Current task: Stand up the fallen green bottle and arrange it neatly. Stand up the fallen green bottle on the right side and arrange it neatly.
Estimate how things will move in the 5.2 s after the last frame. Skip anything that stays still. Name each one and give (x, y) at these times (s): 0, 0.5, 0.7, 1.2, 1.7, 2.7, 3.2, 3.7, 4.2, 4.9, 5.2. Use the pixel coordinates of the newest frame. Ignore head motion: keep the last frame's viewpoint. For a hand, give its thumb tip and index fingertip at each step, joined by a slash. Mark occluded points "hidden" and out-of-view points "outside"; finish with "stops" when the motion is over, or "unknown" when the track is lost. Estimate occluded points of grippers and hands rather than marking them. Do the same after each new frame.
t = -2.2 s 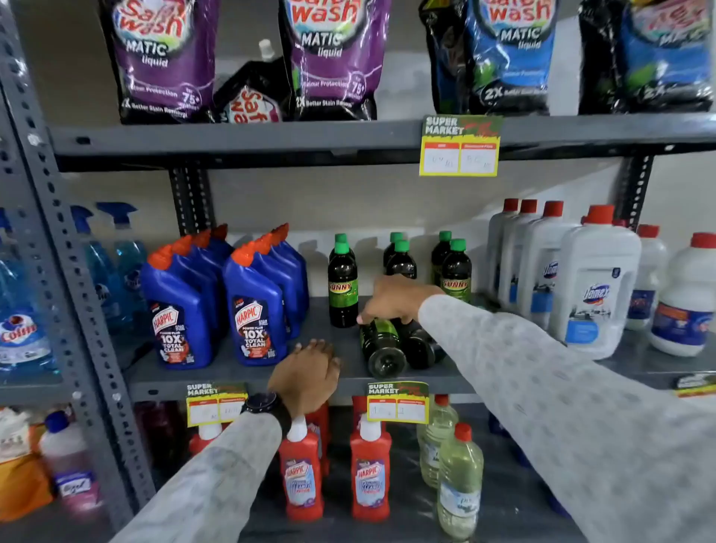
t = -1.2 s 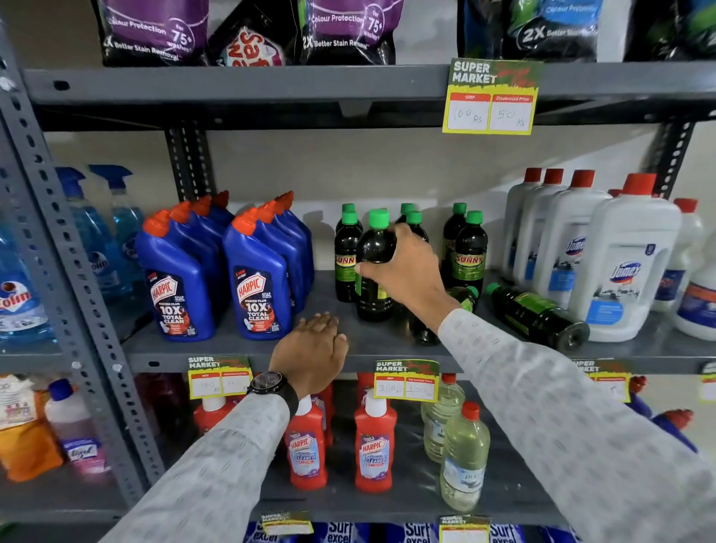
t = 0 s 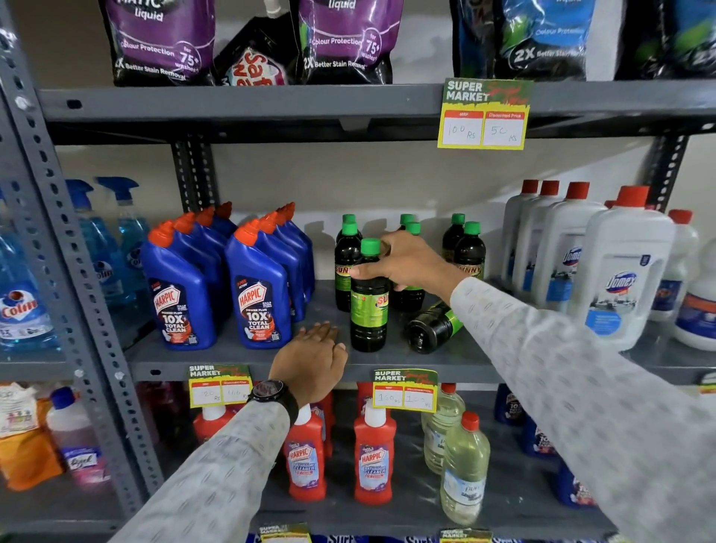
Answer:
dark green-capped Sunny bottle: (439, 324) (439, 324) (439, 324) (439, 324) (447, 328) (453, 297) (452, 296) (447, 297) stops
dark green-capped Sunny bottle: (540, 323) (540, 323) (540, 323) (540, 323) (540, 323) (540, 323) (540, 323) (540, 323) (540, 323) (529, 328) (527, 331)
left hand: (340, 345)/(335, 327) (342, 345)/(334, 328) (341, 345)/(334, 329) (339, 345)/(333, 328) (341, 345)/(334, 328) (341, 344)/(334, 328) (342, 344)/(334, 326) (342, 344)/(333, 326) (341, 344)/(334, 329) (349, 342)/(346, 332) (355, 339)/(351, 323)
right hand: (350, 273)/(367, 263) (357, 273)/(371, 257) (363, 270)/(367, 254) (385, 244)/(403, 248) (425, 308)/(447, 317) (428, 306)/(466, 268) (425, 331)/(449, 302) (426, 333)/(448, 297) (421, 333)/(452, 302) (508, 310)/(529, 299) (498, 334)/(524, 313)

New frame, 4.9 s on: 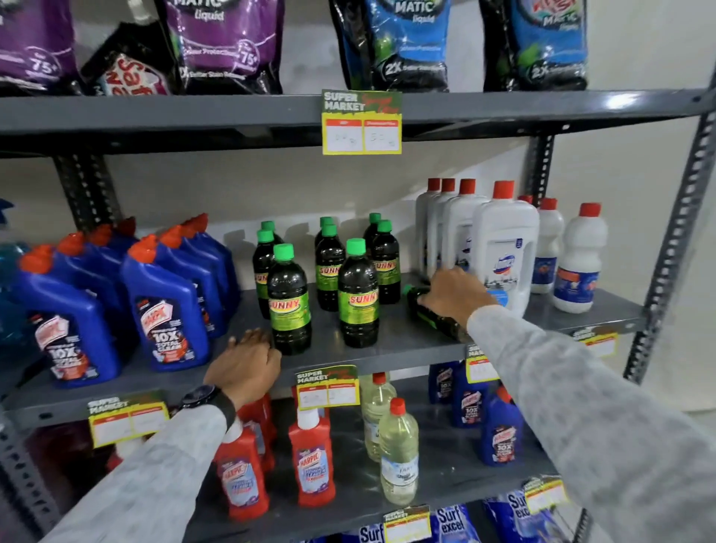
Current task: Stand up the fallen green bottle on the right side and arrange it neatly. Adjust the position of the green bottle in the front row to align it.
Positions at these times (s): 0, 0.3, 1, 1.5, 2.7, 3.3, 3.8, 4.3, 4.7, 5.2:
dark green-capped Sunny bottle: (289, 302) (289, 302) (289, 302) (289, 302) (289, 302) (289, 302) (293, 297) (268, 301) stops
dark green-capped Sunny bottle: (358, 297) (358, 297) (358, 297) (358, 297) (358, 297) (358, 297) (362, 293) (341, 296) stops
dark green-capped Sunny bottle: (439, 312) (438, 315) (422, 275) (422, 289) stops
left hand: (274, 347)/(273, 337) (280, 342)/(277, 327) (275, 341)/(272, 328) (279, 342)/(280, 333) (278, 344)/(280, 334) (270, 333)/(265, 312) (305, 338)/(278, 300) (279, 343)/(256, 303) (280, 343)/(255, 305) (265, 359)/(245, 338)
right hand: (421, 298)/(440, 285) (414, 321)/(438, 298) (398, 287)/(436, 266) (400, 299)/(432, 274) (407, 313)/(433, 281) (412, 315)/(432, 301) (356, 330)/(382, 299) (336, 334)/(360, 302) (335, 334)/(361, 300) (409, 321)/(424, 297)

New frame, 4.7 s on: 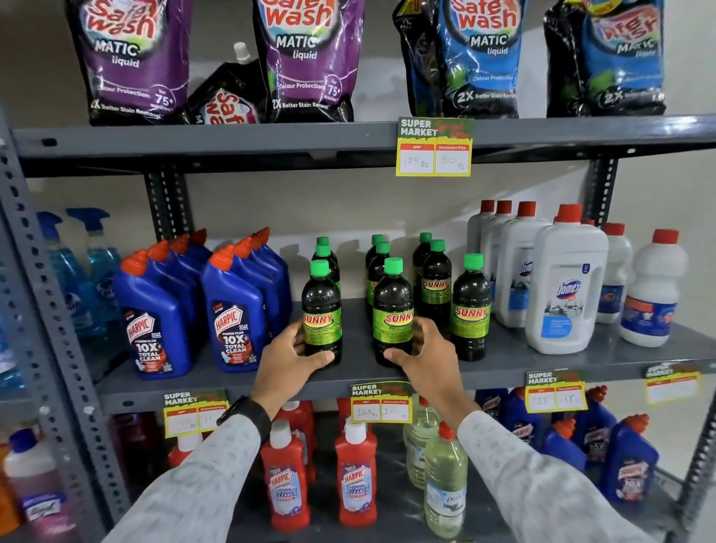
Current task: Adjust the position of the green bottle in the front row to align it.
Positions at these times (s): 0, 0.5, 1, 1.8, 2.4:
left hand: (333, 357)/(310, 318) (320, 371)/(299, 349) (320, 377)/(295, 374) stops
right hand: (386, 351)/(412, 319) (463, 342)/(480, 319) (459, 345)/(486, 319) (452, 346)/(479, 321) (472, 353)/(508, 319)

